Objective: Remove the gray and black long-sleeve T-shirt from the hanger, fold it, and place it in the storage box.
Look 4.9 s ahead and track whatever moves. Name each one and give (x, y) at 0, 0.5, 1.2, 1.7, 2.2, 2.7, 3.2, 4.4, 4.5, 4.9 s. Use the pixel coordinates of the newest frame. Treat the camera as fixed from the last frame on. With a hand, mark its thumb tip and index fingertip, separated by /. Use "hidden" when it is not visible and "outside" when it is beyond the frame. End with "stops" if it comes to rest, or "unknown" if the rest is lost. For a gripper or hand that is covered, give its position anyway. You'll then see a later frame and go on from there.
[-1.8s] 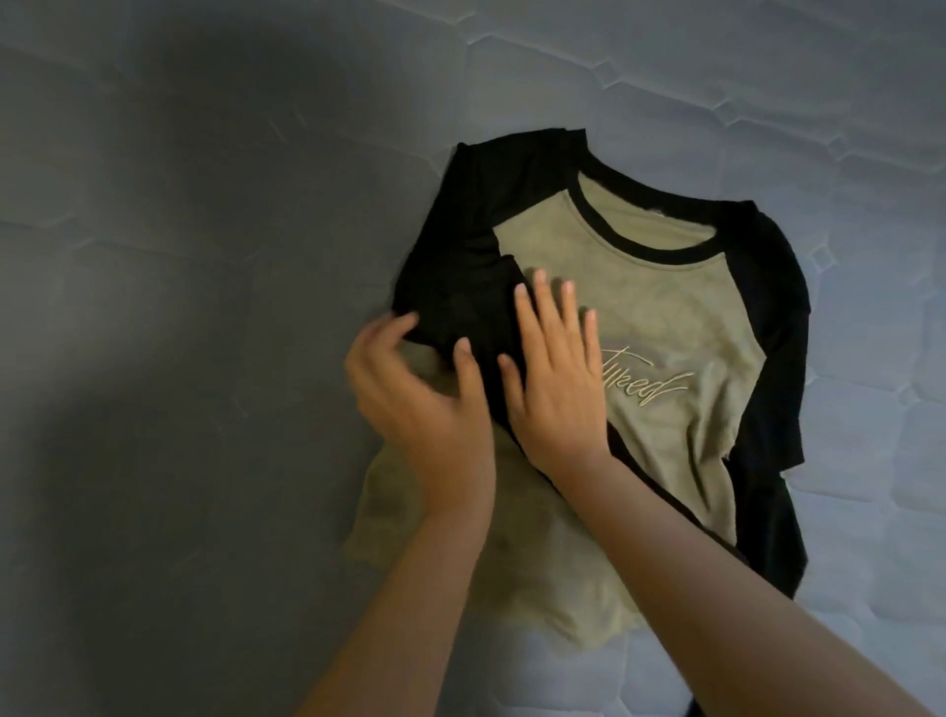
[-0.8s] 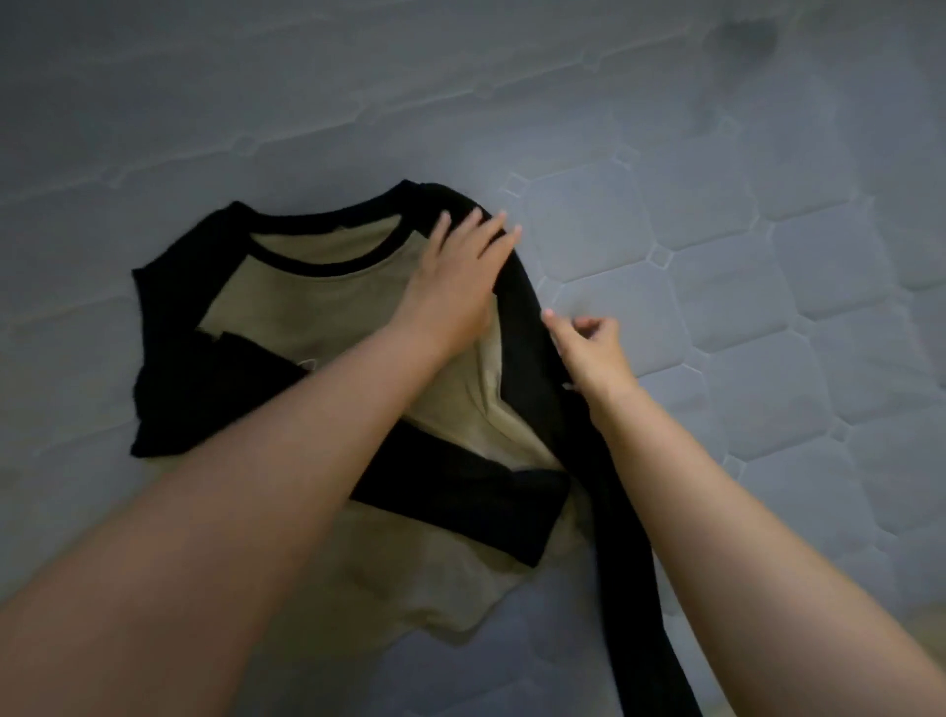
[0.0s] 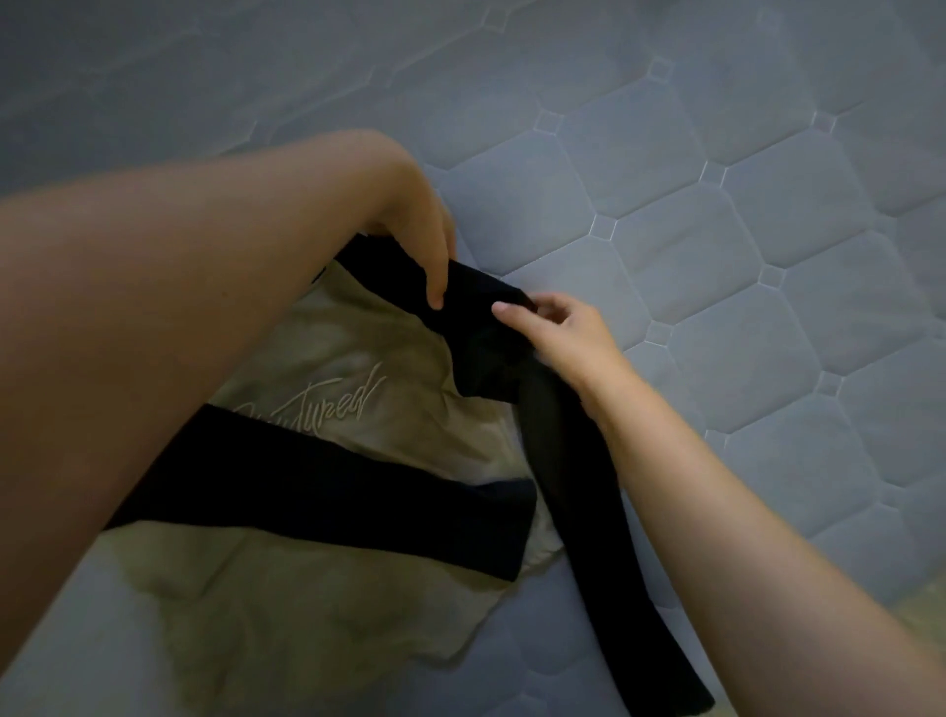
gray and black long-sleeve T-shirt: (325, 436) (328, 432) (369, 462) (387, 457) (420, 464) (442, 476) (350, 428) (307, 449) stops
left hand: (431, 307)/(434, 293) (470, 221)/(487, 219) (597, 334)/(596, 328) (588, 293)/(609, 289) (636, 268)/(626, 262) (616, 272)/(598, 266) (686, 385)/(699, 337) (204, 550)/(213, 531) (206, 554)/(214, 536) (201, 595)/(171, 585)
right hand: (488, 304)/(514, 302) (528, 414)/(553, 394) (631, 356)/(626, 361) (805, 438)/(786, 436) (630, 366)/(634, 360) (833, 351)/(818, 343) (921, 375)/(890, 382) (467, 331)/(433, 304) (473, 331)/(462, 310) (482, 330)/(445, 302)

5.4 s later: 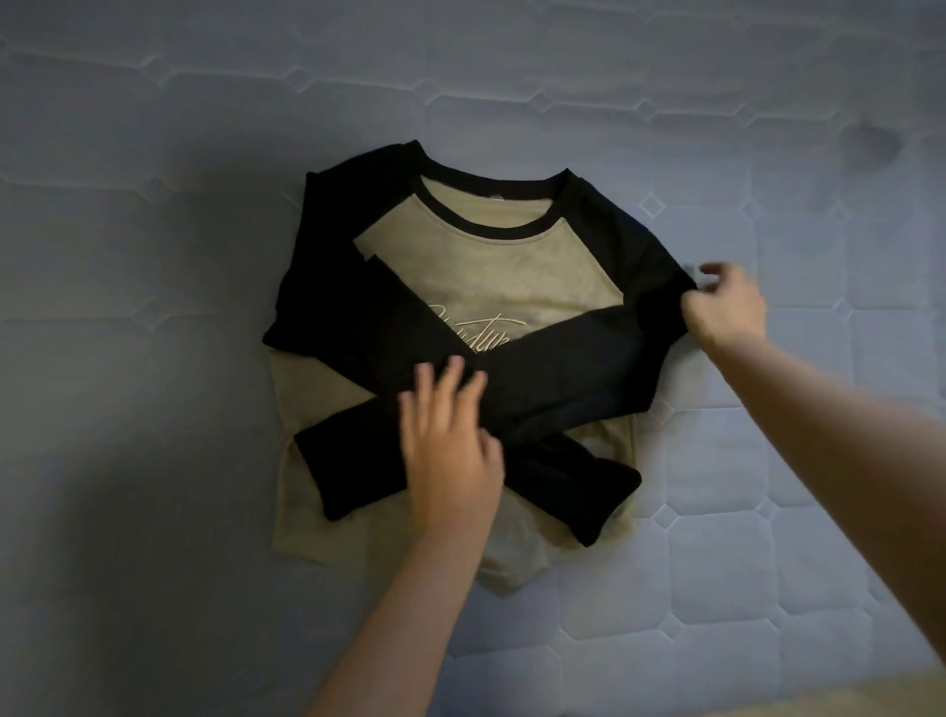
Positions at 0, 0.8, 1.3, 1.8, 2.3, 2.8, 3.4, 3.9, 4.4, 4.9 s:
gray and black long-sleeve T-shirt: (476, 355) (467, 352) (472, 362) (469, 406) (469, 472) (469, 473) (479, 366) (480, 353) (469, 358) (455, 345)
left hand: (480, 434)/(481, 372) (504, 399)/(503, 344) (382, 222)/(368, 143) (362, 309)/(371, 292) (310, 596)/(338, 569) (319, 417)/(313, 369) (435, 369)/(427, 291) (499, 452)/(521, 398) (579, 450)/(597, 434) (513, 425)/(517, 408)
right hand: (687, 302)/(695, 280) (626, 290)/(648, 258) (603, 228)/(624, 176) (644, 336)/(628, 316) (626, 565)/(608, 561) (610, 428)/(588, 371) (522, 379)/(518, 312) (598, 329)/(594, 303) (619, 293)/(613, 264) (578, 254)/(556, 237)

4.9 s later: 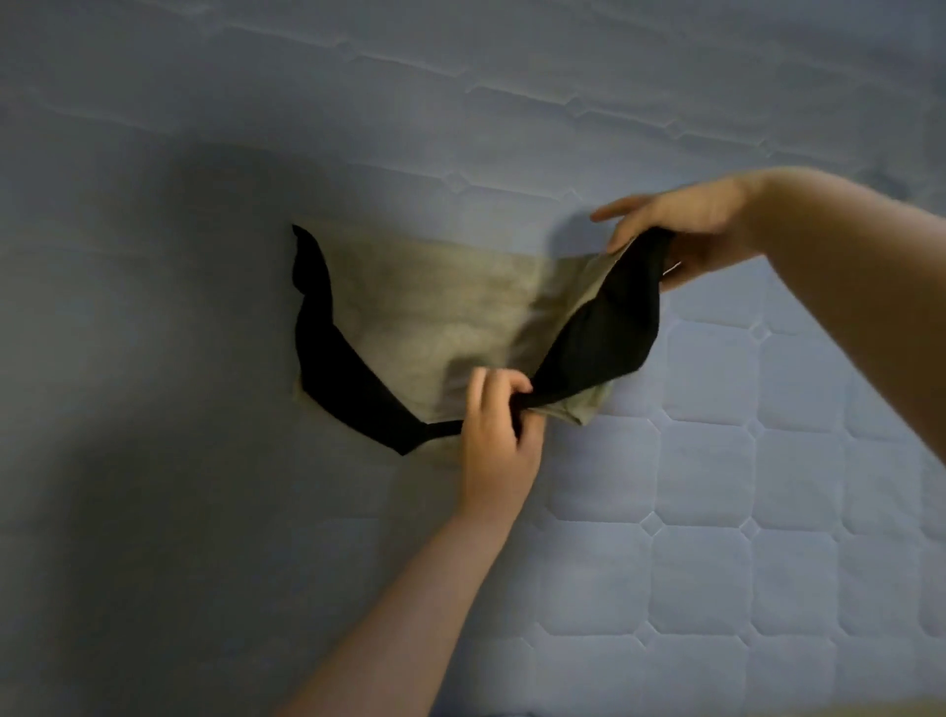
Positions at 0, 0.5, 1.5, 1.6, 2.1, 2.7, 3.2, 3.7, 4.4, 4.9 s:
gray and black long-sleeve T-shirt: (473, 325) (383, 339) (404, 341) (429, 351) (461, 382) (466, 380) (482, 347) (472, 326) (510, 379) outside
left hand: (521, 410)/(527, 393) (350, 403)/(342, 394) (315, 341)/(323, 361) (339, 308)/(343, 324) (455, 414)/(462, 359) (374, 464)/(411, 421) (384, 368)/(394, 367) (386, 285)/(377, 294) (466, 341)/(436, 343) outside
right hand: (604, 250)/(583, 233) (371, 226)/(351, 226) (471, 290)/(502, 304) (510, 340)/(529, 364) (475, 395)/(495, 340) (501, 488)/(485, 420) (553, 389)/(556, 386) (542, 293)/(564, 313) (593, 366)/(578, 359) outside

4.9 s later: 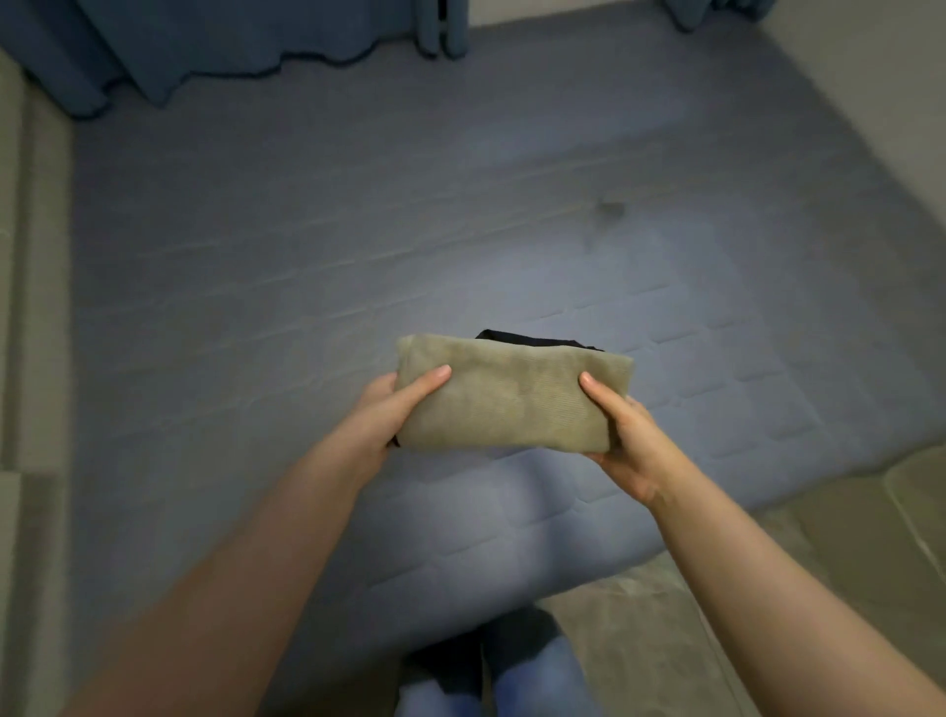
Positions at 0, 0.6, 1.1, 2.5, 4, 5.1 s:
gray and black long-sleeve T-shirt: (511, 393) (865, 651) outside outside outside (850, 526)
left hand: (449, 368)/(449, 375) (810, 520)/(766, 505) outside outside outside (846, 500)/(840, 488)
right hand: (579, 379)/(562, 378) outside outside outside outside (871, 551)/(871, 550)

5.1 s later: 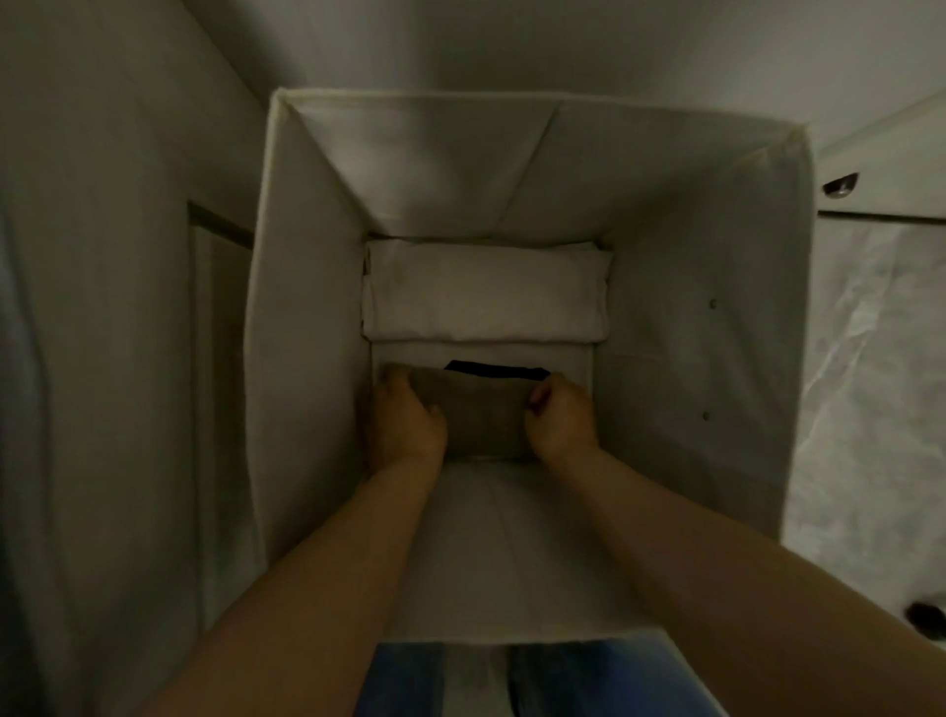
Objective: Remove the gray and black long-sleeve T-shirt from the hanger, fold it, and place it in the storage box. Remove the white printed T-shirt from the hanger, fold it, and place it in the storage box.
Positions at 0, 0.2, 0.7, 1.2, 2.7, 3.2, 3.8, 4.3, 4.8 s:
left hand: (426, 405)/(406, 377) (428, 414)/(427, 399) unknown
right hand: (538, 413)/(538, 404) (534, 442)/(526, 429) unknown

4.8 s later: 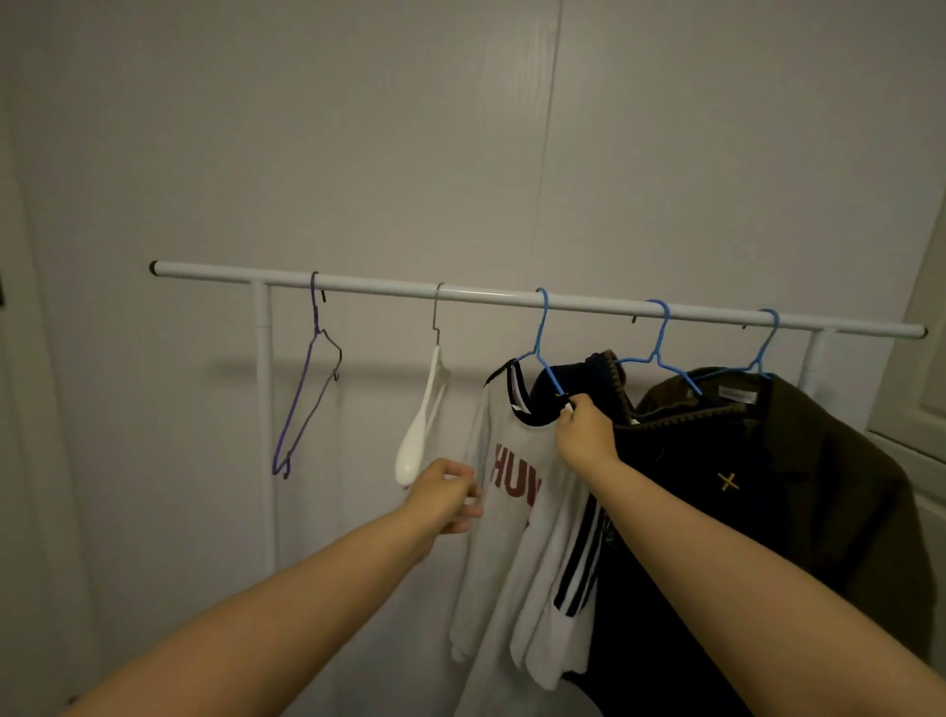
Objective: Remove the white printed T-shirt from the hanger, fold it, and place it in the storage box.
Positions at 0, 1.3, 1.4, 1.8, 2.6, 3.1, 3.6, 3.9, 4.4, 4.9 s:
white T-shirt with red lettering: (525, 540) (577, 626) (567, 629) (530, 603) (438, 603) (451, 617) (412, 641) (392, 650) (423, 668) (447, 683)
blue wire hanger: (535, 362) (626, 388) (612, 389) (581, 369) (563, 391) (619, 381) (612, 365) (567, 384) (562, 405) (562, 405)
left hand: (465, 487)/(474, 475) (493, 431)/(467, 440) (507, 426)/(478, 428) (537, 370)/(501, 374) (510, 384)/(481, 397) (430, 387)/(413, 410) (463, 448)/(439, 464) (454, 463)/(431, 481) (471, 476)/(451, 488) (511, 477)/(486, 484)
right hand: (569, 405)/(568, 402) (712, 461)/(694, 459) (704, 463)/(684, 461) (675, 450)/(648, 439) (625, 429)/(606, 392) (680, 400)/(664, 421) (666, 390)/(629, 364) (602, 406)/(576, 374) (563, 420)/(545, 371) (530, 642)/(501, 642)

